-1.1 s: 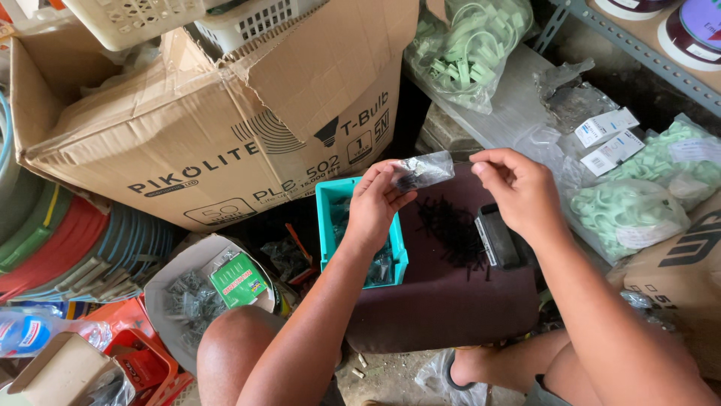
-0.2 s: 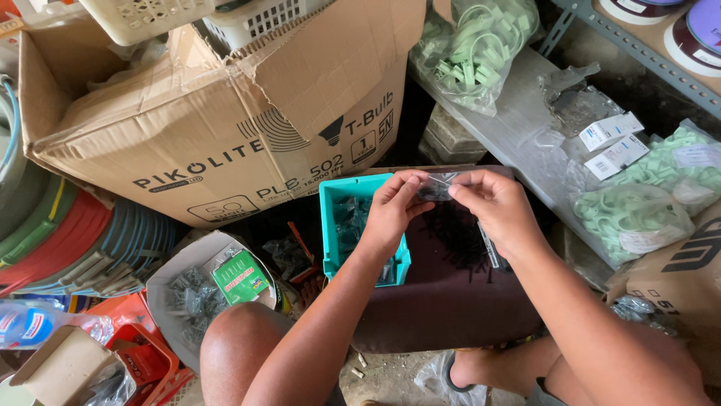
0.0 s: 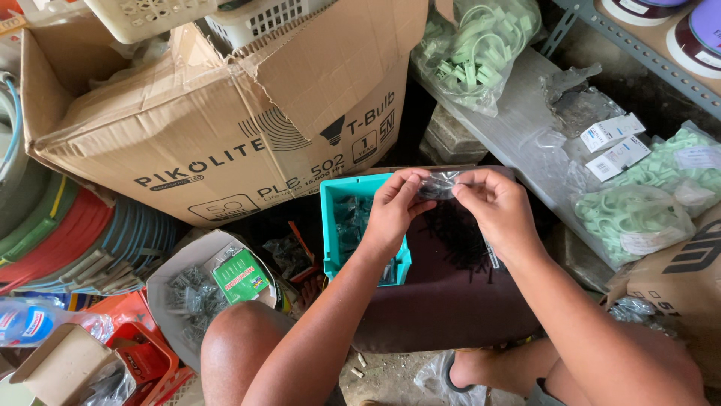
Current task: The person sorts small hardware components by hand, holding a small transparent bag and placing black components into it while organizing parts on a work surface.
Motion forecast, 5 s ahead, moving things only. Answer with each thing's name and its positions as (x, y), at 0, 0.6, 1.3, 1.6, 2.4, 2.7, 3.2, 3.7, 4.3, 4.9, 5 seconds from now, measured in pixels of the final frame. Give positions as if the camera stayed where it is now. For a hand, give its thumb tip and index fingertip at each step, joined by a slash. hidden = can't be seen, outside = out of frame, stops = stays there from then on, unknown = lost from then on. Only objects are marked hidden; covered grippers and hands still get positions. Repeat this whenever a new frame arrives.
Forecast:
left hand: (414, 175)/(427, 172) (401, 169)/(413, 167) (419, 176)/(429, 173) (429, 181)/(432, 175) (417, 175)/(426, 176) (409, 174)/(420, 173) (398, 168)/(409, 169) stops
right hand: (454, 189)/(456, 177) (485, 171)/(482, 160) (448, 190)/(446, 169) (456, 188)/(454, 173) (452, 193)/(450, 179) (470, 180)/(473, 186) (450, 234)/(451, 230) (448, 241)/(447, 239) (445, 229)/(441, 229) (444, 243)/(449, 244) (441, 242)/(446, 242)

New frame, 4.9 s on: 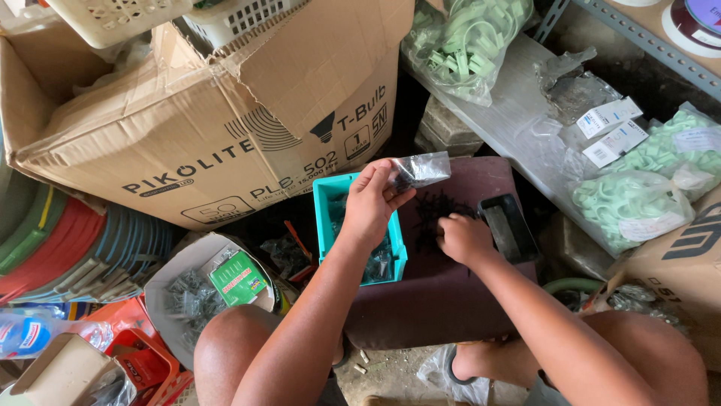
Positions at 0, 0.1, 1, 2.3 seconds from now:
small transparent bag of black parts: (420, 170) (420, 170) (420, 168) (427, 185)
left hand: (387, 163)/(395, 163) (386, 164)/(396, 163) (385, 163)/(394, 163) (405, 171)/(420, 172)
right hand: (440, 237)/(445, 238) (437, 237)/(442, 236) (468, 167)/(467, 153) (438, 188)/(436, 179)

